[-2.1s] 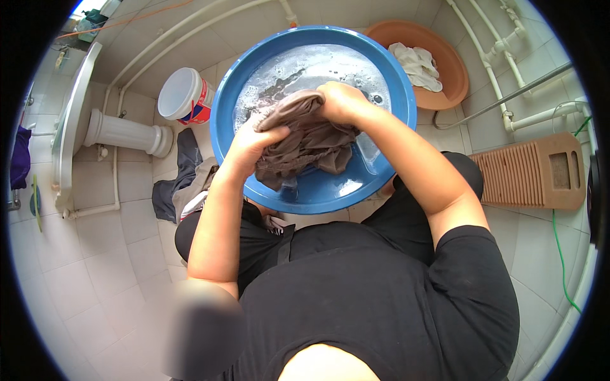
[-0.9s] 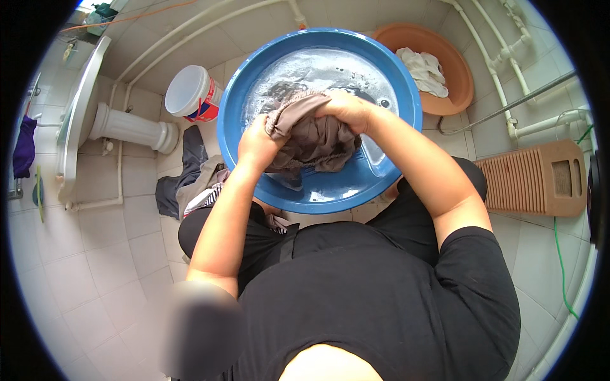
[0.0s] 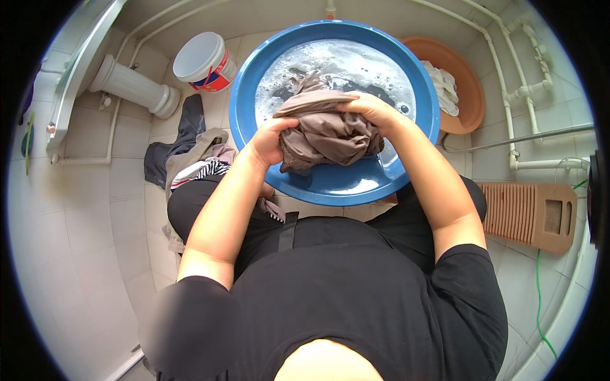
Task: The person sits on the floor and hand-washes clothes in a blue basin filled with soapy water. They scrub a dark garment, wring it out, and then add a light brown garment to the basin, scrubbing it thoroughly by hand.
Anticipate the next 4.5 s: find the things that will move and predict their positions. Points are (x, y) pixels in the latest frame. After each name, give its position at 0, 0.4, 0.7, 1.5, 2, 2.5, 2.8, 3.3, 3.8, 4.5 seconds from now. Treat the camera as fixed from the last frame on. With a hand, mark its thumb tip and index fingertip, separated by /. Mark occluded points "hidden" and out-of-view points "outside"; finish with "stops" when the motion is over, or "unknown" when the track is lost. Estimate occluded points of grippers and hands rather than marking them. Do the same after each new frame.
light brown garment: (326, 129) (307, 119) (310, 115) (311, 105) (305, 111) (294, 113) (307, 107) (318, 104) (313, 105) (319, 108)
left hand: (297, 118)/(313, 108) (273, 98)/(297, 88) (275, 98)/(293, 88) (289, 109)/(301, 104) (313, 131)/(313, 115) (264, 111)/(264, 108) (291, 132)/(288, 107) (243, 79)/(247, 80) (300, 105)/(289, 82) (305, 59)/(316, 60)
right hand: (337, 106)/(333, 103) (328, 109)/(333, 95) (340, 96)/(332, 94) (357, 71)/(340, 73) (327, 94)/(314, 104) (332, 106)/(345, 104) (348, 73)/(335, 71) (383, 59)/(374, 66) (360, 110)/(370, 104) (354, 101)/(355, 93)

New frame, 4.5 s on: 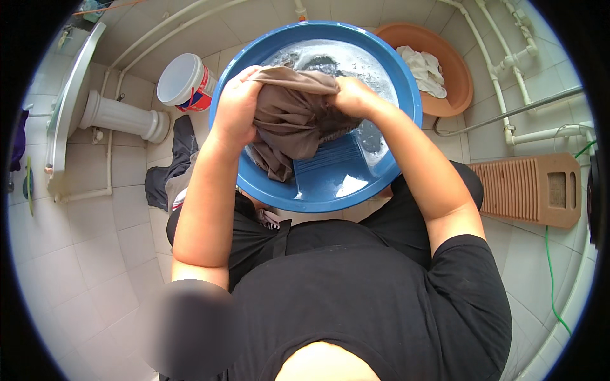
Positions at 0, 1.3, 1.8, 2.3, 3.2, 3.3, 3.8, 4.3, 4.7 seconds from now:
light brown garment: (291, 116) (310, 106) (275, 108) (282, 102) (288, 119) (292, 111) (264, 112) (284, 107) (278, 119)
left hand: (264, 71)/(276, 71) (262, 81)/(272, 79) (220, 53)/(243, 43) (302, 113)/(303, 109) (286, 111)/(291, 95) (257, 100)/(264, 91) (197, 49)/(214, 49) (254, 113)/(272, 104) (256, 125)/(277, 116)
right hand: (327, 102)/(328, 93) (347, 65)/(343, 67) (309, 91)/(311, 85) (316, 68)/(299, 76) (306, 81)/(293, 84) (328, 59)/(320, 64) (279, 76)/(280, 66) (310, 42)/(292, 53) (302, 130)/(308, 121)

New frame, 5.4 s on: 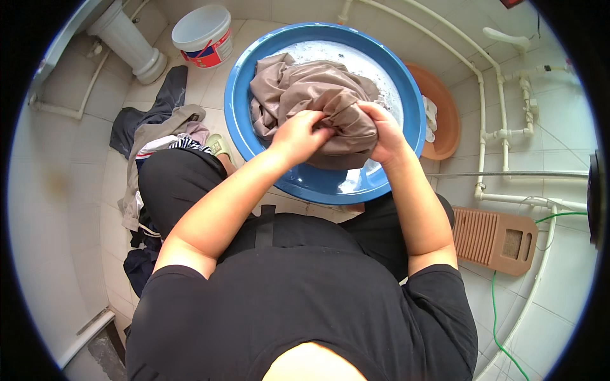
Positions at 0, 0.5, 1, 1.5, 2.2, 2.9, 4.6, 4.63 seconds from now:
left hand: (330, 130)/(325, 115) (296, 93)/(310, 87) (277, 85)/(280, 86) (319, 150)/(317, 139) (313, 120)/(320, 120) (309, 95)/(315, 92) (259, 63)/(256, 66) (249, 55)/(246, 58)
right hand: (362, 104)/(345, 103) (351, 96)/(359, 101) (373, 106)/(379, 107) (343, 114)/(345, 109) (357, 99)/(334, 100) (353, 104)/(345, 102) (402, 88)/(398, 91) (410, 87)/(406, 90)

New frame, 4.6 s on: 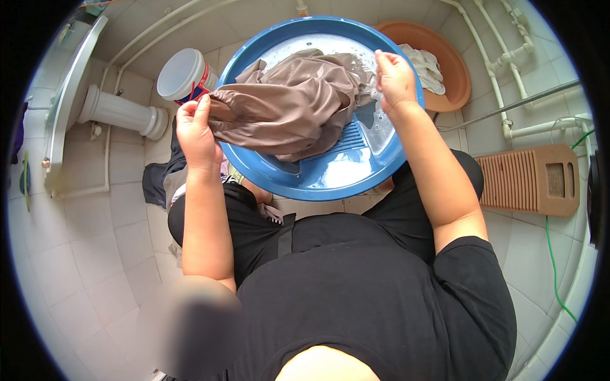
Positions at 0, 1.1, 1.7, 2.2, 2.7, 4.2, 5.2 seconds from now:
light brown garment: (291, 107) (295, 84) (295, 79) (295, 78) (299, 83) (290, 89) (296, 85)
left hand: (206, 97)/(206, 100) (316, 116)/(309, 91) (308, 109)/(305, 107) (316, 98)/(314, 92) (292, 103)/(290, 96) (273, 103)/(319, 109) (282, 108)/(286, 124)
right hand: (375, 49)/(375, 55) (325, 102)/(332, 81) (286, 71)/(289, 63) (299, 81)/(299, 75) (336, 100)/(337, 90) (305, 109)/(295, 105) (283, 144)/(289, 148)

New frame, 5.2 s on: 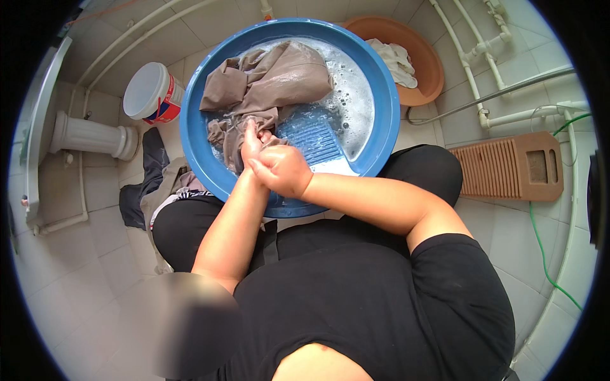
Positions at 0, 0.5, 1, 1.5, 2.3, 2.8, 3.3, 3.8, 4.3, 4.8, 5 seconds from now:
light brown garment: (265, 95) (267, 96) (267, 97) (262, 97) (263, 98) (269, 96) (267, 106) (266, 96) (272, 95) (274, 96) (280, 106)
left hand: (253, 119)/(258, 137) (272, 121)/(285, 120) (258, 119)/(268, 131) (184, 118)/(209, 95) (256, 128)/(273, 130) (269, 128)/(284, 122) (199, 122)/(248, 103) (254, 133)/(269, 123) (253, 142)/(268, 134) (255, 115)/(273, 107) (311, 147)/(312, 130)
right hand: (256, 161)/(263, 163) (280, 117)/(283, 128) (268, 136)/(274, 148) (280, 146)/(286, 140) (257, 157)/(268, 159) (279, 125)/(289, 131) (283, 157)/(294, 161) (260, 190)/(261, 188) (262, 152)/(276, 156) (282, 110)/(274, 123) (295, 75)/(268, 106)

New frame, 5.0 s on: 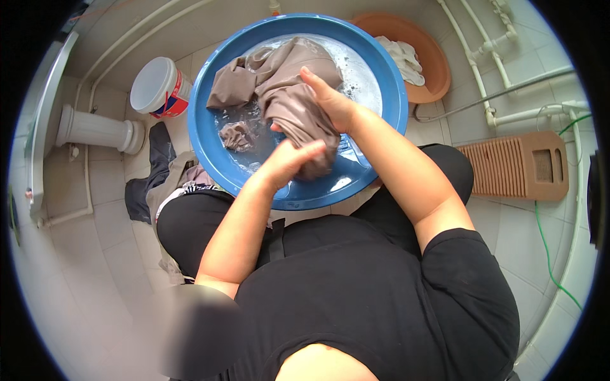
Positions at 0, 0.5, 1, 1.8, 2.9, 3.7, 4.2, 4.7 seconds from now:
light brown garment: (286, 100) (268, 113) (270, 100) (282, 102) (278, 115) (281, 114) (289, 113) (288, 117)
left hand: (317, 141)/(318, 125) (205, 112)/(250, 88) (265, 119)/(279, 123) (274, 119)/(289, 117) (225, 114)/(300, 95) (274, 120)/(289, 116) (268, 126)/(285, 124) (262, 125)/(283, 126)
right hand: (302, 69)/(274, 100) (293, 173)/(281, 153) (269, 156)/(281, 154) (281, 118)/(289, 129) (274, 166)/(263, 130) (279, 126)/(287, 127) (269, 148)/(280, 149) (260, 178)/(272, 173)

